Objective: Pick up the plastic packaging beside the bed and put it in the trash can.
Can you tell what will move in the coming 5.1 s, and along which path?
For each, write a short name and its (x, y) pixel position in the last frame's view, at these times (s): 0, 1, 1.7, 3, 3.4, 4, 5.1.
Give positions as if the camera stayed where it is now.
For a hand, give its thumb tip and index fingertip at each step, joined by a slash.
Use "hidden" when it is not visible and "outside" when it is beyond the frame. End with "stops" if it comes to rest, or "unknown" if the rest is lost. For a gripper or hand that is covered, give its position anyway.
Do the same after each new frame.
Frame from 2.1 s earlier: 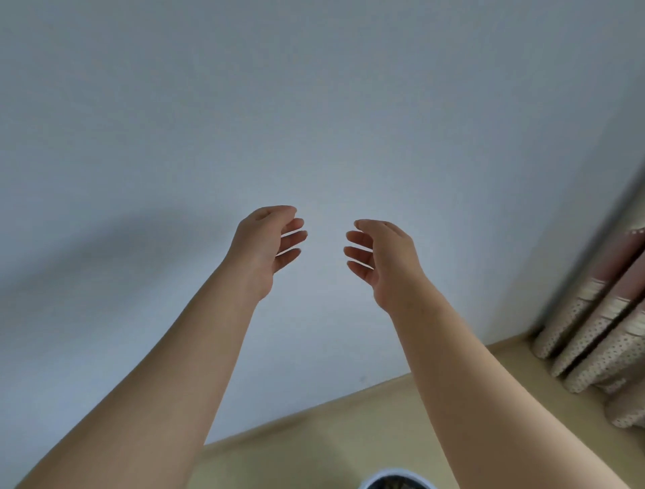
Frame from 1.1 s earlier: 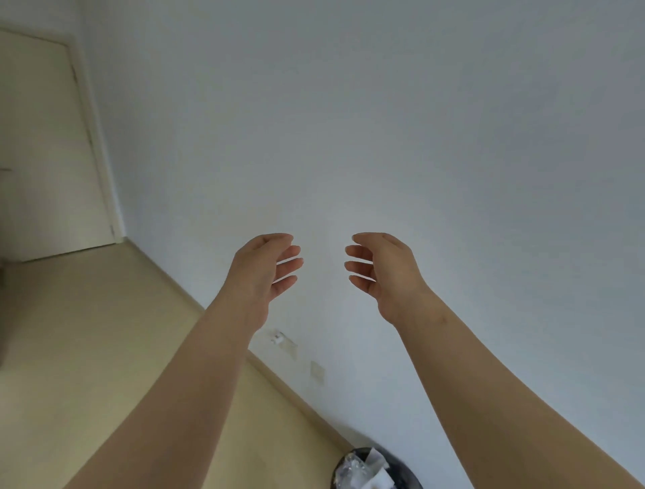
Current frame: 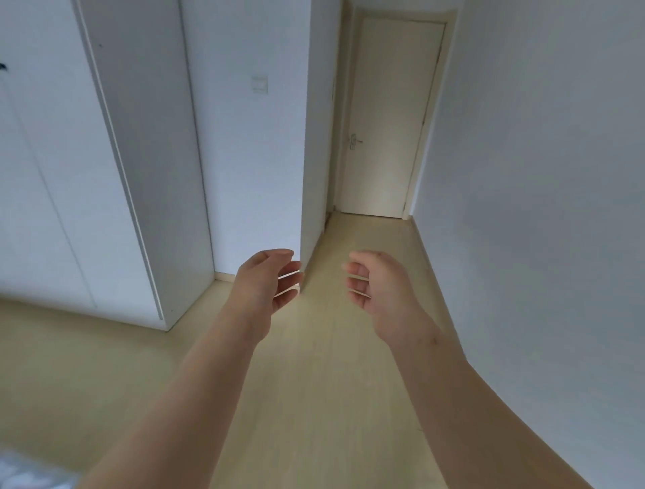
left hand: (291, 253)/(295, 253) (78, 212)/(82, 210) outside outside outside outside outside
right hand: (353, 258)/(353, 258) (116, 205)/(114, 206) outside outside outside outside outside

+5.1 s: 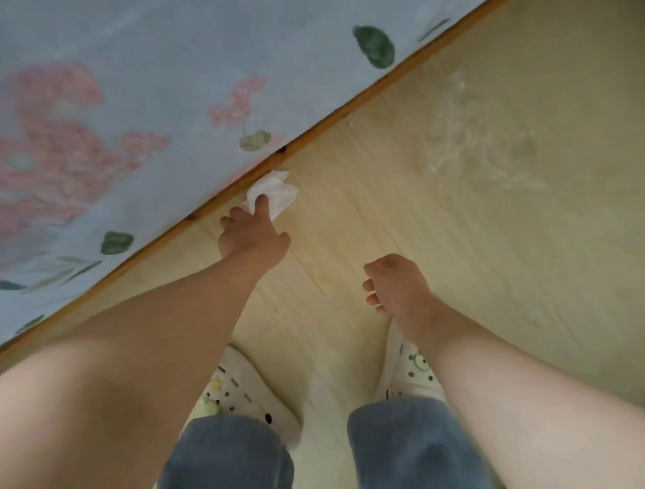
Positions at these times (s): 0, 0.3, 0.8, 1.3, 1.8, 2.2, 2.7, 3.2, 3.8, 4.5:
crumpled white wrapper scraps: (272, 192) (285, 210) (361, 200) (345, 212) hidden hidden hidden hidden hidden hidden
clear plastic packaging: (466, 136) (466, 136) (466, 136) (465, 172) hidden hidden hidden hidden hidden hidden
left hand: (283, 230)/(258, 198) (292, 210)/(277, 211) (367, 194)/(359, 210) (336, 204)/(342, 189) unknown
right hand: (366, 268)/(362, 273) (385, 282)/(379, 286) (472, 166)/(500, 98) (461, 218)/(483, 202) unknown

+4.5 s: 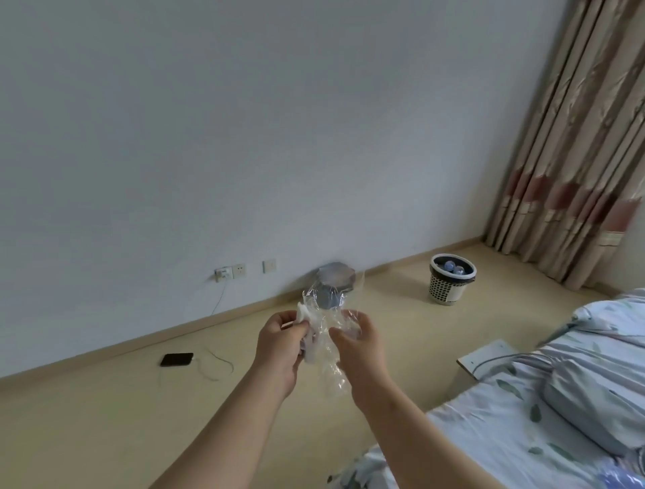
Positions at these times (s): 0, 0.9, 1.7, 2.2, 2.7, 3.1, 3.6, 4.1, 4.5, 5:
crumpled white wrapper scraps: (304, 325) (303, 207) (321, 189) (330, 212) (324, 247) (326, 258) (327, 276) (330, 293) (332, 292) (329, 279)
clear plastic packaging: (329, 323) (316, 205) (331, 192) (346, 211) (348, 242) (343, 254) (339, 277) (340, 289) stops
left hand: (305, 323)/(305, 316) (305, 208)/(305, 204) (321, 188)/(322, 187) (329, 211)/(329, 211) (324, 246)/(323, 246) (324, 257)/(324, 257) (332, 278)/(329, 281) (322, 294)/(328, 291) (327, 291)/(332, 289) (330, 264)/(331, 262)
right hand: (331, 332)/(336, 311) (312, 211)/(316, 207) (331, 189)/(335, 188) (346, 211)/(348, 211) (349, 246)/(349, 242) (346, 256)/(345, 255) (337, 283)/(338, 281) (337, 290)/(338, 291) (337, 292)/(340, 295) (338, 262)/(347, 263)

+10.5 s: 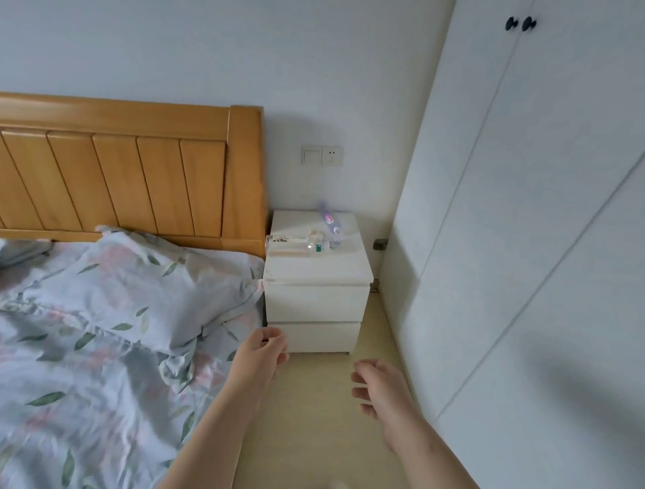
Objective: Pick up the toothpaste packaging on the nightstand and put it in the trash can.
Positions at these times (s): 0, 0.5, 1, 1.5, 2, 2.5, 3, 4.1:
white printed sachet: (332, 245) (332, 245) (332, 245) (332, 245) (324, 249) (327, 248) (313, 196) (230, 160)
small yellowish wrapper: (316, 235) (316, 235) (316, 235) (316, 235) (319, 237) (314, 237) (312, 204) (234, 170)
left hand: (282, 334)/(286, 333) (297, 223)/(298, 224) (299, 205)/(300, 207) (320, 234)/(321, 230) (319, 237)/(322, 234) (317, 234)/(314, 235) (311, 197)/(307, 203) (233, 164)/(234, 166)
right hand: (357, 367)/(351, 368) (329, 231)/(326, 231) (334, 220)/(332, 220) (330, 237)/(332, 235) (326, 244)/(327, 239) (330, 244)/(330, 245) (311, 197)/(310, 196) (239, 166)/(238, 160)

